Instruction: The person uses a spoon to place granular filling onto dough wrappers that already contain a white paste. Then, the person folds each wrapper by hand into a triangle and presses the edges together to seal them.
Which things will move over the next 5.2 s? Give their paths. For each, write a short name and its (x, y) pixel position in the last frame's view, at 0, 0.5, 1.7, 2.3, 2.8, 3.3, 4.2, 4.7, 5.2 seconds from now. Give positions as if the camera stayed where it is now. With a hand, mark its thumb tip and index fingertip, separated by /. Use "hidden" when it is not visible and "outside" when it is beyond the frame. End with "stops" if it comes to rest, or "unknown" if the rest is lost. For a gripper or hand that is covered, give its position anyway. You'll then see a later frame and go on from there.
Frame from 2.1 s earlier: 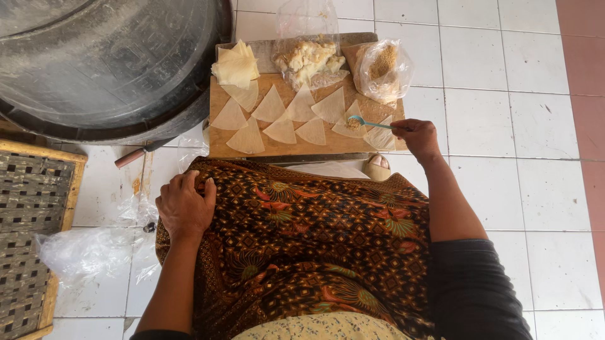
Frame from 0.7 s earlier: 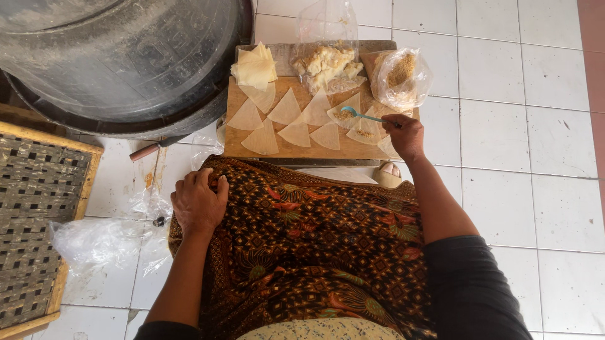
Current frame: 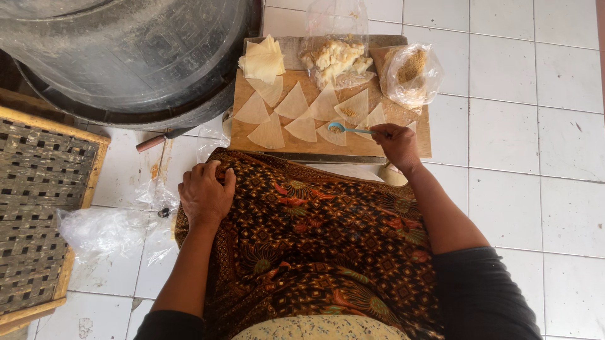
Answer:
small teal plastic spoon: (351, 129) (347, 129) (436, 73) (423, 86) (366, 97) (345, 107) (343, 104) (311, 103) (310, 105)
right hand: (373, 135)/(372, 129) (370, 135)/(368, 128) (450, 91)/(445, 90) (436, 104)/(435, 101) (389, 112)/(386, 106) (366, 114)/(364, 110) (365, 113)/(363, 109) (334, 110)/(333, 105) (331, 111)/(329, 106)

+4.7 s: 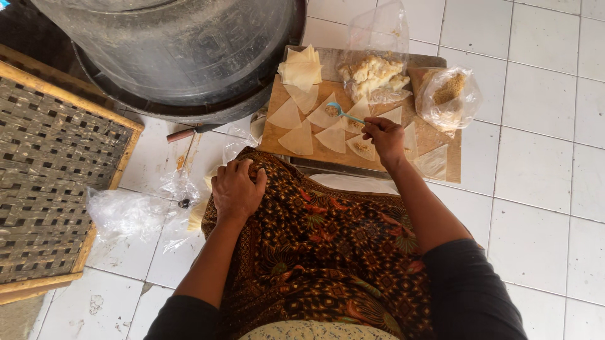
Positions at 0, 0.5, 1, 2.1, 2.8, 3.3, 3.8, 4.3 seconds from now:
small teal plastic spoon: (346, 115) (345, 117) (347, 132) (346, 137) (318, 142) (313, 143) (318, 128) (295, 122)
right hand: (368, 125)/(367, 120) (365, 126)/(363, 120) (372, 139)/(370, 135) (370, 147)/(368, 140) (339, 149)/(336, 142) (334, 151)/(332, 145) (341, 136)/(337, 130) (314, 134)/(309, 126)

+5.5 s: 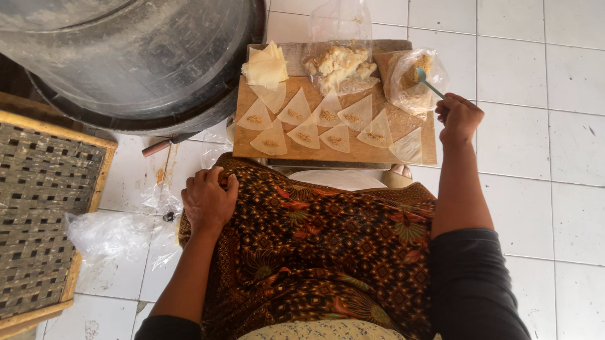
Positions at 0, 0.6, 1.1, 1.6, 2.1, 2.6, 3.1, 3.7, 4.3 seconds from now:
small teal plastic spoon: (429, 85) (300, 99) (290, 95) (287, 95) (296, 96) (416, 134) (427, 152) (449, 117) (419, 91)
left hand: (232, 177)/(219, 170) (232, 177)/(219, 171) (232, 176)/(220, 171) (232, 177)/(220, 171) (233, 174)/(221, 169) (241, 175)/(227, 168) stops
right hand: (447, 102)/(446, 95) (322, 103)/(320, 101) (309, 104)/(307, 98) (308, 103)/(304, 96) (318, 102)/(316, 99) (445, 146)/(440, 141) (448, 164)/(447, 157) (466, 129)/(464, 125) (434, 101)/(431, 97)

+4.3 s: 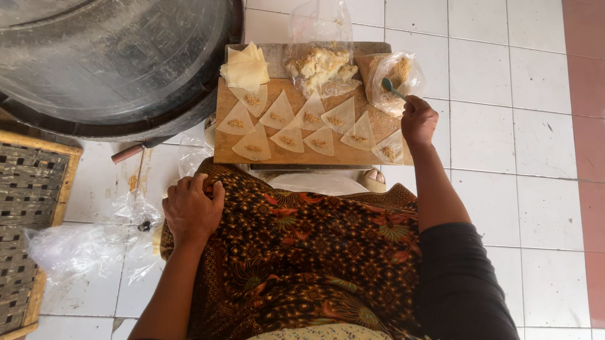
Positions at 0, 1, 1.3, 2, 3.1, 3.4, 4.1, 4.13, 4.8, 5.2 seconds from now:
small teal plastic spoon: (396, 93) (403, 90) (406, 95) (368, 141) (399, 99) stops
left hand: (218, 184)/(201, 176) (217, 184)/(200, 177) (219, 185)/(202, 178) (219, 186)/(202, 178) (230, 167)/(226, 177) (292, 174)/(293, 178) (308, 174)/(301, 171) (315, 172)/(308, 170) (343, 157)/(338, 156) (343, 156)/(337, 153)
right hand: (411, 102)/(408, 98) (417, 104)/(416, 97) (425, 110)/(423, 104) (386, 147)/(382, 142) (349, 110)/(339, 98) (335, 107)/(317, 88) (391, 138)/(374, 128) (391, 140)/(373, 128) (382, 152)/(369, 134) (387, 147)/(369, 141)

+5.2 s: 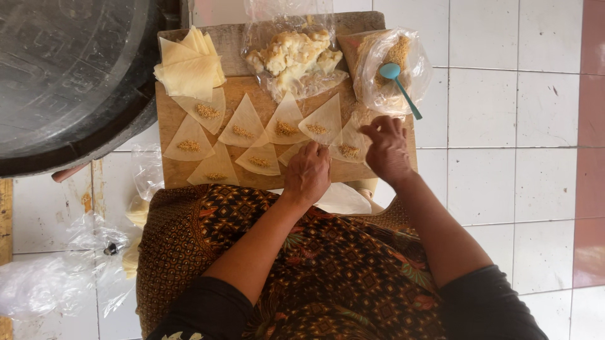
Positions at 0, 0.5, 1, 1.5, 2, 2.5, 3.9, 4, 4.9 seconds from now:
triangular dough wrapper: (380, 156) (380, 156) (380, 156) (382, 151) (396, 153) (401, 152) stops
left hand: (330, 159)/(323, 155) (330, 161)/(324, 156) (333, 164)/(326, 159) (344, 166)/(340, 164) (360, 148)/(359, 141) (373, 145)/(370, 146) (369, 149)/(371, 145) (365, 151)/(369, 146) (362, 148)/(366, 147)
right hand: (382, 138)/(361, 131) (412, 163)/(390, 131) (422, 160)/(402, 138) (389, 162)/(396, 155) (386, 162)/(391, 160) (390, 153)/(388, 150) (386, 155)/(383, 155) (387, 156)/(382, 154) (382, 154)/(383, 154)

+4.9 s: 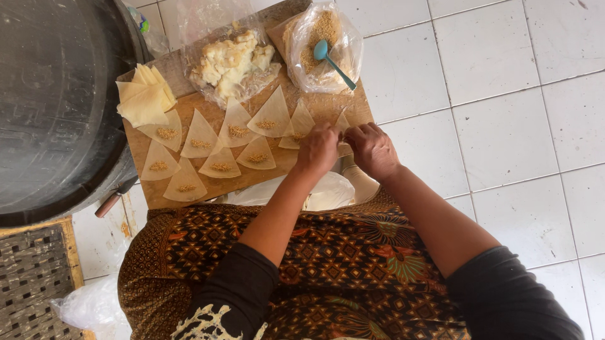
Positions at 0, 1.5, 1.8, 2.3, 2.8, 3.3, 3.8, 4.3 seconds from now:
triangular dough wrapper: (342, 132) (349, 115) (330, 158) hidden hidden hidden hidden hidden
triangular dough wrapper: (298, 128) (298, 128) (298, 128) (298, 128) (304, 140) (309, 135) stops
left hand: (330, 137)/(335, 135) (337, 122)/(341, 109) (320, 157)/(324, 150) (283, 244)/(282, 247) (296, 149)/(288, 144) (313, 143)/(310, 142) (312, 144)/(307, 131) (314, 150)/(319, 142)
right hand: (346, 138)/(348, 138) (353, 128)/(352, 109) (337, 167)/(340, 157) (331, 178)/(329, 172) (332, 144)/(341, 137) (330, 141)/(334, 135) (333, 142)/(326, 137) (328, 144)/(329, 145)

